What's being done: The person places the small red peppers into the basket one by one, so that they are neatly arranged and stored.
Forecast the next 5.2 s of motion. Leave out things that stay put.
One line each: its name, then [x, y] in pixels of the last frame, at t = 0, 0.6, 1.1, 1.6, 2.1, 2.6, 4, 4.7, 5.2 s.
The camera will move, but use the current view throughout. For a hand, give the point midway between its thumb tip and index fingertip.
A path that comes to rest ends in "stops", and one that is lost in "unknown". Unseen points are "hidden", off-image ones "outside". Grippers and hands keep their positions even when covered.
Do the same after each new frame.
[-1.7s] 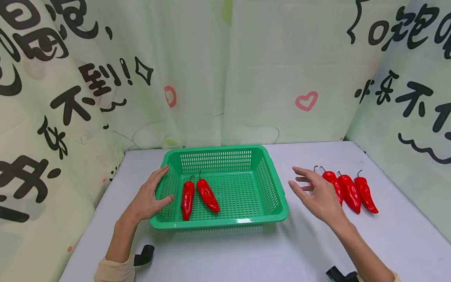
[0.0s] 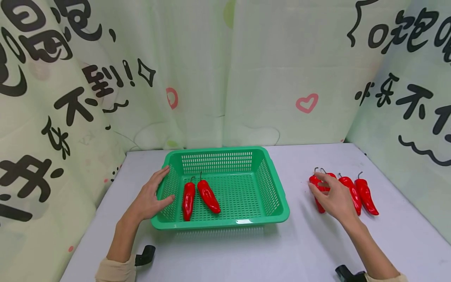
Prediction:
small red pepper: [319, 193] [319, 193] [319, 193] [317, 193] [317, 194] [315, 192] [300, 180] [294, 180] [284, 178]
right hand: [316, 180] [318, 182] [318, 183] [317, 186] [317, 187] [316, 185] [302, 173] [295, 172] [287, 170]

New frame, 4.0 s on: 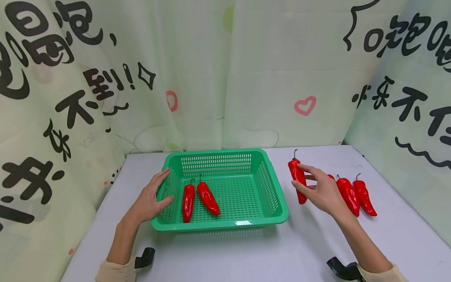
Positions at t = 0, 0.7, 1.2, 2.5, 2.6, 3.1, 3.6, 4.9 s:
small red pepper: [298, 180] [292, 179] [282, 177] [256, 178] [253, 177] [245, 180] [237, 183] [223, 192]
right hand: [301, 174] [294, 173] [285, 171] [258, 172] [256, 172] [247, 174] [239, 177] [224, 187]

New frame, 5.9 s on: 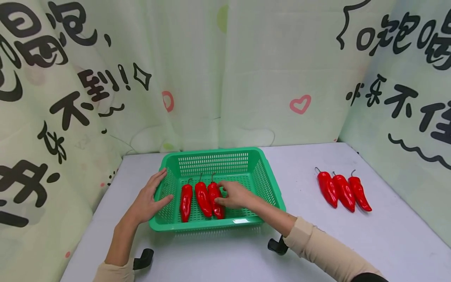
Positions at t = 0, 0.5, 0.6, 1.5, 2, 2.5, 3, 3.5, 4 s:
right hand: [222, 193] [227, 186] [229, 185] [246, 178] [256, 178] [263, 179] [273, 177] [281, 178] [291, 179]

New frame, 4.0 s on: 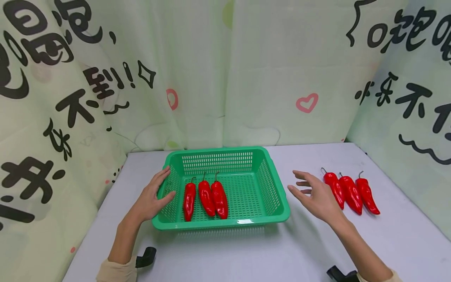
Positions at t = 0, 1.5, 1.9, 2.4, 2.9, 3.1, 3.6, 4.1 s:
right hand: [296, 180] [320, 179] [326, 180] [328, 180] stops

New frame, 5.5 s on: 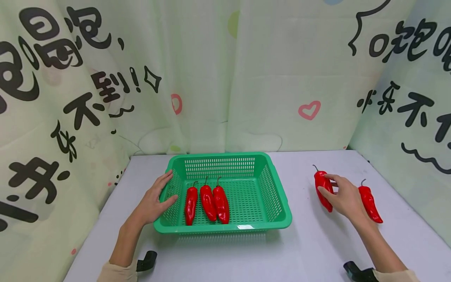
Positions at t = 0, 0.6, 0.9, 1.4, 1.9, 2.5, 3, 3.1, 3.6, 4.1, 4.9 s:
small red pepper: [324, 190] [316, 186] [313, 186] [306, 184] [299, 183] [289, 182] [281, 182] [278, 182] [270, 183] [262, 187] [250, 192]
right hand: [326, 184] [318, 179] [314, 178] [309, 176] [302, 175] [292, 174] [284, 174] [282, 175] [273, 176] [265, 178] [253, 183]

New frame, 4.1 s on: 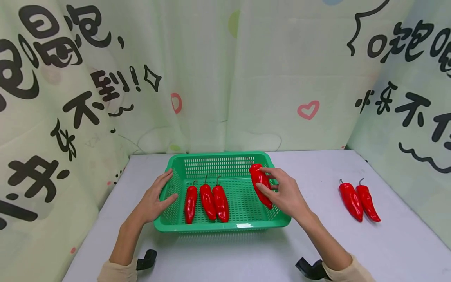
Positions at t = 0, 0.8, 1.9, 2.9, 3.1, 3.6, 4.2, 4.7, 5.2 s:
small red pepper: [261, 186] [250, 191] [241, 200] [233, 205] stops
right hand: [265, 177] [253, 182] [242, 192] [237, 199] [237, 199] [241, 193] [246, 191] [252, 190] [262, 188]

